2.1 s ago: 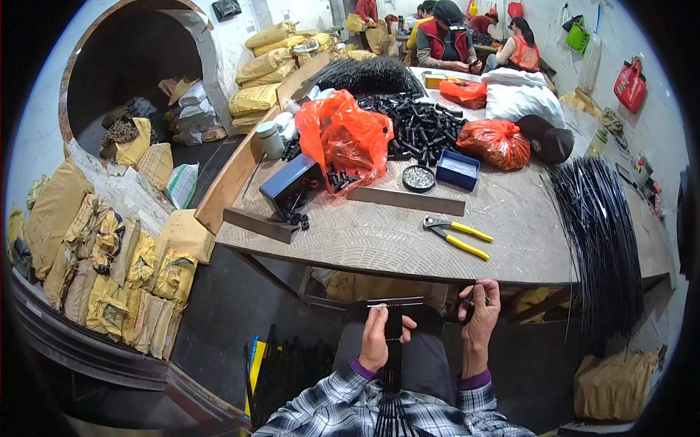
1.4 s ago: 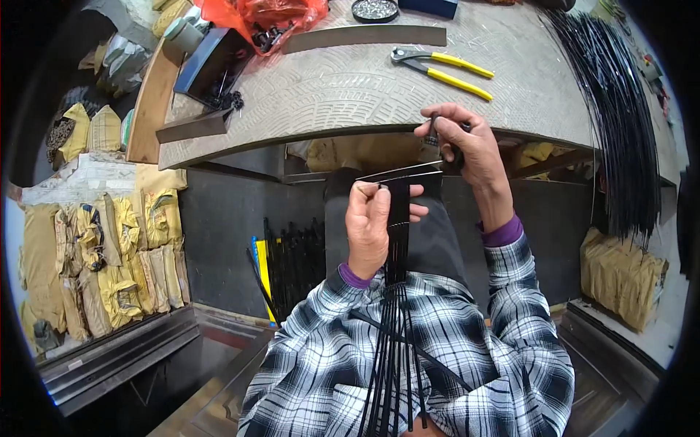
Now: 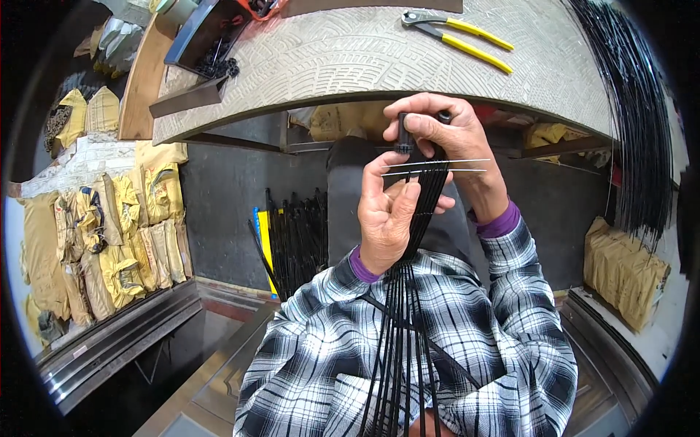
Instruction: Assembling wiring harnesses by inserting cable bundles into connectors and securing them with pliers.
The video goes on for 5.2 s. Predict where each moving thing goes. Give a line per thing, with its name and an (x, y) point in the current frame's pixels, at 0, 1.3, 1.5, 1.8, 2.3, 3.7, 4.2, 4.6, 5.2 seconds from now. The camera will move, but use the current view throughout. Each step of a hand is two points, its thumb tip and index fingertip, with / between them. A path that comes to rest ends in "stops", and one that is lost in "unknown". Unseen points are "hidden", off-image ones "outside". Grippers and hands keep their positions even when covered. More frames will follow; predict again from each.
short black plastic connector: (405, 133) (404, 129) (406, 131) (404, 144) (410, 150) (361, 154) (356, 157) (362, 153) hidden
long black plastic tube connector: (442, 118) (444, 119) (446, 119) (445, 129) (450, 131) (432, 201) (425, 194) (419, 189) (419, 116)
left hand: (413, 184)/(402, 153) (418, 185)/(405, 150) (419, 184)/(405, 152) (415, 180)/(405, 162) (416, 180)/(407, 161) (373, 180)/(364, 166) (351, 180)/(357, 160) (366, 182)/(368, 159) (398, 168)/(402, 144)
right hand: (408, 120)/(391, 113) (409, 119)/(392, 103) (414, 119)/(394, 104) (407, 133)/(390, 120) (411, 145)/(392, 133) (390, 192)/(390, 177) (384, 194)/(381, 183) (379, 195)/(379, 185) (397, 54)/(374, 74)

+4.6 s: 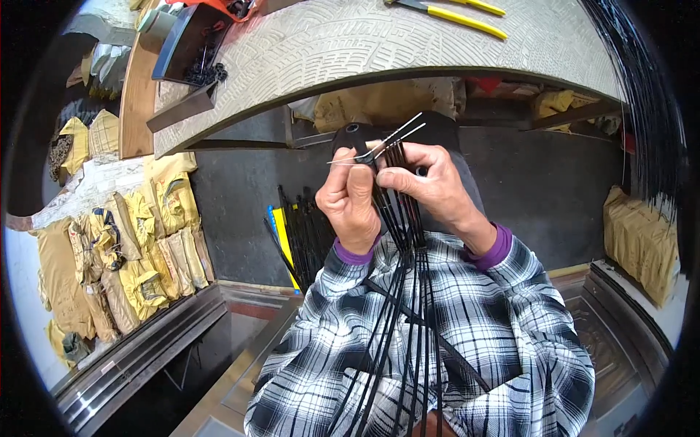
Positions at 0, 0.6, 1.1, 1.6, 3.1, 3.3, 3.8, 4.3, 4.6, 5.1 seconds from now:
bundle of thin black rods threaded with wire: (412, 246) (408, 246) (408, 245) (408, 245) (413, 255) (411, 256) (412, 262) (408, 249) (407, 187) (336, 217)
long black plastic tube connector: (421, 172) (407, 94) (388, 95) (385, 98) (323, 128) (319, 131) (322, 145) (352, 144) (409, 86) (313, 153)
left hand: (365, 170)/(365, 146) (396, 151)/(398, 127) (397, 153)/(396, 128) (395, 151)/(390, 125) (332, 171)/(347, 142) (328, 174)/(348, 144) (334, 189)/(349, 151) (353, 179)/(369, 147) (345, 253)/(343, 148) (324, 184)/(309, 161)
right hand: (380, 182)/(380, 171) (371, 32)/(355, 58) (378, 99)/(364, 70) (365, 101)/(374, 78) (373, 161)/(370, 150) (368, 171)/(362, 171) (365, 190)/(360, 186) (379, 181)/(362, 175) (401, 151)/(399, 142) (346, 190)/(347, 176)

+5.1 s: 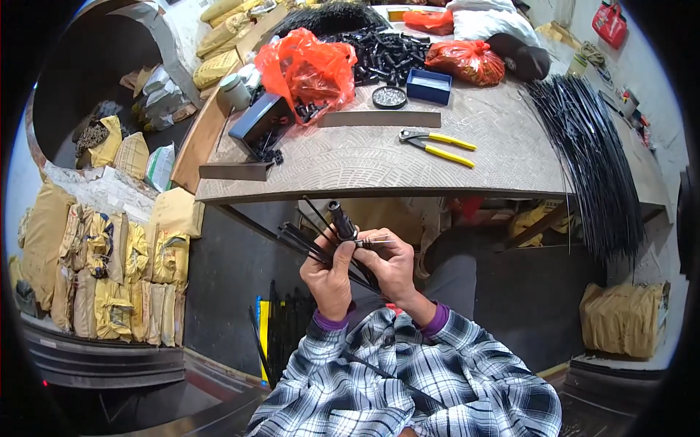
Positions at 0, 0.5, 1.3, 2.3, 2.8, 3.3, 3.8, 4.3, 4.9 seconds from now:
bundle of thin black rods threaded with wire: (348, 268) (326, 274) (310, 280) (303, 290) (309, 295) (323, 263) (351, 257) (361, 266) (359, 272)
long black plastic tube connector: (342, 222) (317, 231) (299, 252) (305, 275) (315, 280) (318, 253) (363, 255) (372, 266) (369, 268)
yellow-handled pliers: (432, 144) (432, 144) (432, 144) (432, 144) (432, 144) (432, 144) (439, 157) (429, 243) (423, 263)
left hand: (346, 241)/(339, 226) (321, 252)/(316, 239) (310, 270)/(311, 256) (319, 292)/(330, 270) (327, 297)/(337, 273) (355, 253)/(343, 242) (377, 260)/(373, 256) (384, 268)/(376, 260) (387, 275)/(379, 258)
right hand: (357, 251)/(360, 242) (338, 258)/(340, 254) (327, 273)/(327, 266) (333, 293)/(343, 280) (341, 289)/(343, 266) (394, 221)/(385, 202) (432, 181)/(430, 178) (434, 224)/(416, 214) (446, 262)/(433, 256)

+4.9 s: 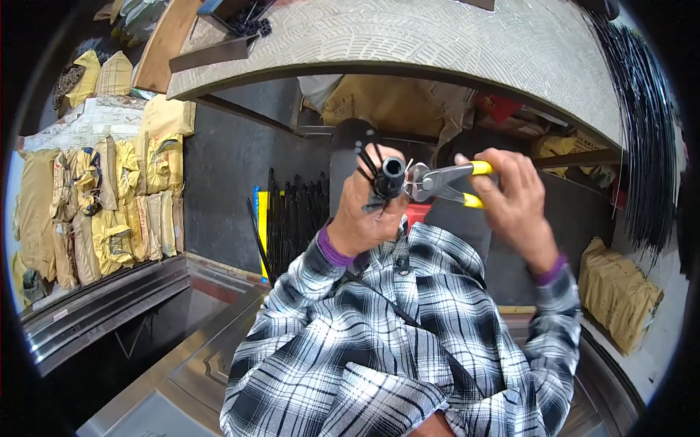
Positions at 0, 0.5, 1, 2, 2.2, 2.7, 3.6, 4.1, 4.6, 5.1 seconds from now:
bundle of thin black rods threaded with wire: (376, 180) (371, 237) (386, 248) (352, 205) (321, 202) (317, 203) (322, 205) (318, 194) (317, 216) (311, 197)
long black plastic tube connector: (390, 177) (394, 226) (410, 242) (373, 198) (343, 192) (332, 194) (334, 192) (331, 185) (352, 215) (343, 193)
yellow-handled pliers: (467, 184) (474, 224) (477, 245) (444, 185) (437, 172) (441, 174) (410, 137) (450, 161) (455, 218) (449, 211)
left hand: (415, 188)/(408, 166) (424, 257)/(433, 206) (421, 263)/(442, 213) (420, 233)/(396, 147) (394, 195)/(368, 139) (386, 198)/(351, 130) (379, 189)/(375, 173) (377, 184)/(344, 118) (387, 256)/(406, 186) (381, 235)/(397, 179)
right hand: (493, 186)/(481, 175) (485, 255)/(482, 206) (491, 267)/(477, 224) (430, 216)/(429, 207) (436, 187)/(430, 171) (440, 181)/(414, 153) (388, 177)/(387, 170) (435, 155)/(422, 130) (472, 258)/(445, 235) (484, 259)/(454, 193)

